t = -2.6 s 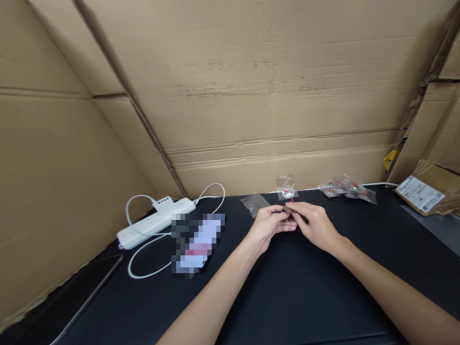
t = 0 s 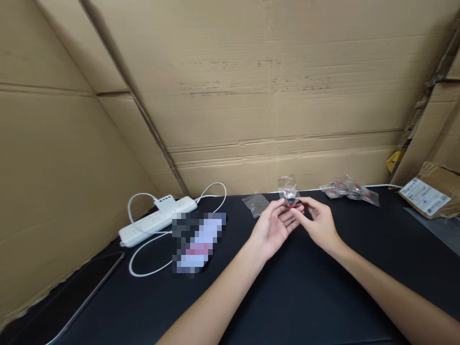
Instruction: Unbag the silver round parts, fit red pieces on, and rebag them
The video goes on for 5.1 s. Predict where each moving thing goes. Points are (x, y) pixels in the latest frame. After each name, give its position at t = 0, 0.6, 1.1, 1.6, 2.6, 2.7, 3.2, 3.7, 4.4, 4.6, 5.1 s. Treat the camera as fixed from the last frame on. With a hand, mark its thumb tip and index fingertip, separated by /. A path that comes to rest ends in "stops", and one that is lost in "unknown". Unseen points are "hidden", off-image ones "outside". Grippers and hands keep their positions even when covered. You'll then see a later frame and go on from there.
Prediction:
silver round disc with red piece: (293, 202) (294, 201) (301, 193) (296, 198) (295, 207) (296, 207) (294, 211) (289, 216) (288, 211) (294, 217) (295, 220)
small clear plastic bag: (256, 203) (256, 203) (264, 203) (263, 205) (289, 209) (289, 212) (291, 218) (291, 218) (289, 211) (293, 216) (296, 218)
left hand: (285, 201)/(292, 202) (285, 200)/(295, 202) (265, 197)/(264, 204) (265, 210)/(259, 206) (291, 210)/(289, 206) (295, 212)/(293, 208) (299, 216)/(298, 211) (300, 216)/(299, 212) (291, 206)/(288, 205) (291, 205)/(291, 206) (292, 204)/(293, 208)
right hand: (294, 211)/(292, 202) (297, 208)/(294, 206) (302, 201)/(301, 199) (300, 204)/(298, 204) (298, 213)/(301, 217) (298, 214)/(301, 218) (299, 218)/(301, 220) (295, 213)/(296, 215) (296, 205)/(298, 210) (299, 203)/(300, 208) (301, 202)/(299, 196)

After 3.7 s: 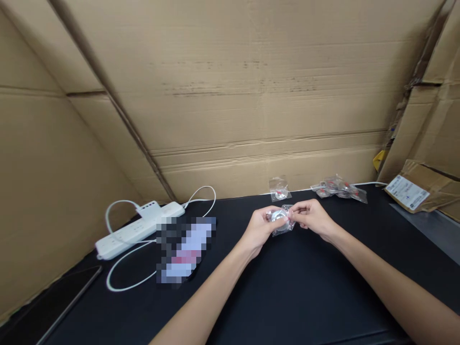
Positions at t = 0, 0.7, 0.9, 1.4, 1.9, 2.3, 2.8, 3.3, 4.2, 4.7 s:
silver round disc with red piece: (280, 218) (279, 213) (284, 219) (286, 222) (288, 220) (286, 217) (287, 222) (288, 224) (291, 234) (292, 228)
small clear plastic bag: (282, 220) (279, 213) (284, 218) (287, 220) (288, 219) (286, 217) (287, 221) (288, 223) (291, 235) (292, 229)
left hand: (290, 218)/(290, 213) (281, 208)/(278, 207) (282, 207)/(282, 208) (283, 205)/(284, 210) (279, 205)/(282, 206) (281, 207)/(280, 202) (289, 213)/(287, 215) (288, 216)/(288, 221) (287, 220)/(288, 230) (287, 218)/(287, 228)
right hand: (286, 215)/(287, 217) (286, 207)/(289, 212) (289, 205)/(291, 209) (291, 204)/(290, 197) (295, 202)/(291, 202) (291, 204)/(290, 201) (290, 208)/(290, 199) (287, 212)/(287, 213) (287, 222)/(286, 222) (295, 217)/(294, 218)

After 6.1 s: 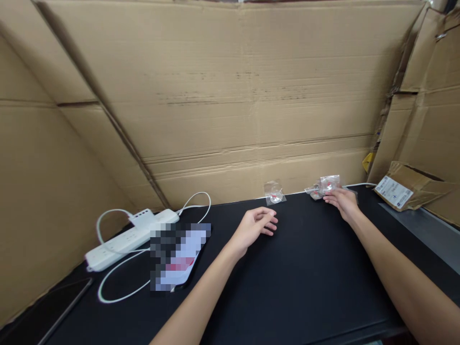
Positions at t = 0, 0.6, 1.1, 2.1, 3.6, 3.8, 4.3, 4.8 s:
small clear plastic bag: (274, 193) (274, 193) (274, 193) (281, 212) (267, 208) (268, 207) (268, 211) (271, 206)
silver round disc: (275, 198) (275, 198) (275, 198) (283, 217) (267, 207) (266, 208) (266, 213) (270, 207)
left hand: (276, 212)/(277, 215) (277, 223)/(275, 212) (276, 221)/(269, 210) (284, 223)/(279, 217) (265, 205)/(264, 207) (264, 205)/(264, 204) (265, 205)/(262, 205) (268, 208)/(266, 210)
right hand: (327, 191)/(330, 190) (314, 196)/(314, 190) (279, 216)/(278, 209) (284, 201)/(286, 203) (279, 209)/(282, 207) (278, 208)/(283, 208) (275, 214)/(273, 211) (277, 209)/(280, 206)

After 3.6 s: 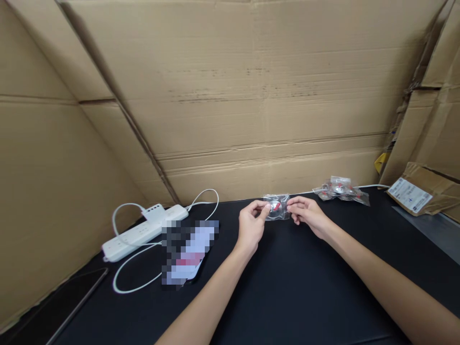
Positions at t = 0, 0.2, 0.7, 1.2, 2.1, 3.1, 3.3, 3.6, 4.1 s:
small clear plastic bag: (276, 207) (277, 207) (276, 211) (280, 205) (279, 206) (269, 203) (262, 203) (251, 200) (248, 210)
silver round disc: (275, 206) (275, 207) (275, 213) (279, 206) (281, 208) (304, 207) (305, 209) stops
left hand: (273, 204)/(272, 205) (272, 204)/(272, 203) (273, 204)/(269, 204) (276, 207)/(274, 209) (278, 205)/(275, 209) (263, 203)/(259, 204) (260, 209)/(255, 206) (257, 204)/(256, 202) (289, 217)/(288, 216)
right hand: (287, 208)/(290, 206) (286, 208)/(291, 208) (283, 213)/(281, 210) (285, 208)/(287, 205) (286, 207)/(284, 206) (298, 199)/(298, 196) (301, 203)/(303, 200) (300, 198)/(304, 204) (300, 196)/(301, 207)

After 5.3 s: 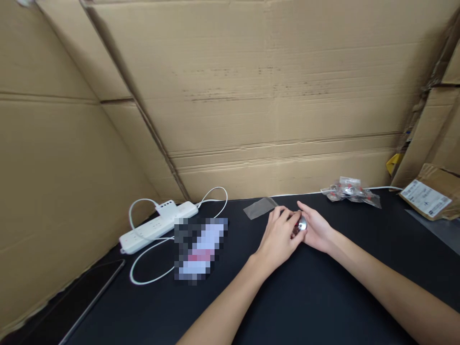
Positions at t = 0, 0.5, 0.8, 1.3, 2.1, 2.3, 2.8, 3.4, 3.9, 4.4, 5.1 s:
silver round disc: (301, 224) (290, 206) (289, 209) (285, 210) (293, 210) (292, 209) (296, 212) (296, 212) (299, 219) stops
silver round disc: hidden hidden hidden hidden hidden hidden (293, 212) (290, 210) (282, 217) (283, 222) (282, 224)
left hand: (304, 230)/(306, 216) (295, 211)/(292, 199) (295, 213)/(292, 200) (293, 210)/(290, 203) (298, 217)/(289, 213) (295, 213)/(289, 207) (295, 214)/(293, 204) (290, 207)/(289, 200) (283, 215)/(286, 210) (283, 220)/(286, 221) (280, 221)/(282, 226)
right hand: (294, 202)/(288, 211) (293, 207)/(291, 212) (293, 210)/(294, 214) (296, 209)/(297, 210) (297, 208)/(298, 211) (297, 207)/(297, 209) (298, 204)/(301, 211) (296, 209)/(299, 208) (302, 214)/(298, 218) (302, 218)/(298, 219) (298, 213)/(302, 224)

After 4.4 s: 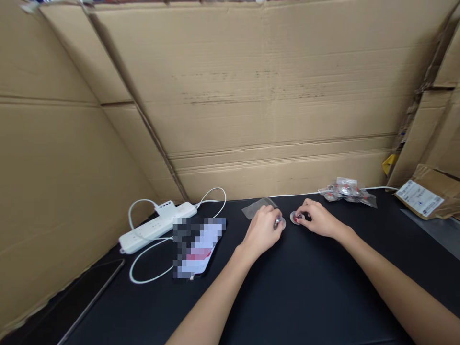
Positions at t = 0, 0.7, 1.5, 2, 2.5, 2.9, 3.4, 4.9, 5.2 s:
silver round disc: (280, 222) (279, 224) (279, 222) (281, 225) (281, 222) (281, 225) (281, 225) (285, 214) (286, 213)
small red loop: (299, 217) (297, 222) (302, 213) (303, 212) (305, 220) (307, 228) (307, 228) hidden hidden
small red loop: hidden hidden (278, 221) (278, 221) (290, 215) (286, 205) (296, 201) (295, 211) (296, 211)
left hand: (280, 220)/(284, 221) (277, 221)/(280, 226) (279, 220)/(280, 229) (275, 218)/(283, 222) (291, 217)/(294, 217) (285, 204)/(283, 200) (277, 205)/(281, 207) (293, 215)/(294, 217) (288, 215)/(293, 215)
right hand: (300, 218)/(296, 219) (295, 213)/(299, 224) (304, 213)/(300, 220) (302, 211)/(300, 217) (301, 215)/(302, 219) (288, 209)/(286, 205) (297, 198)/(298, 200) (292, 212)/(288, 216) (292, 212)/(288, 216)

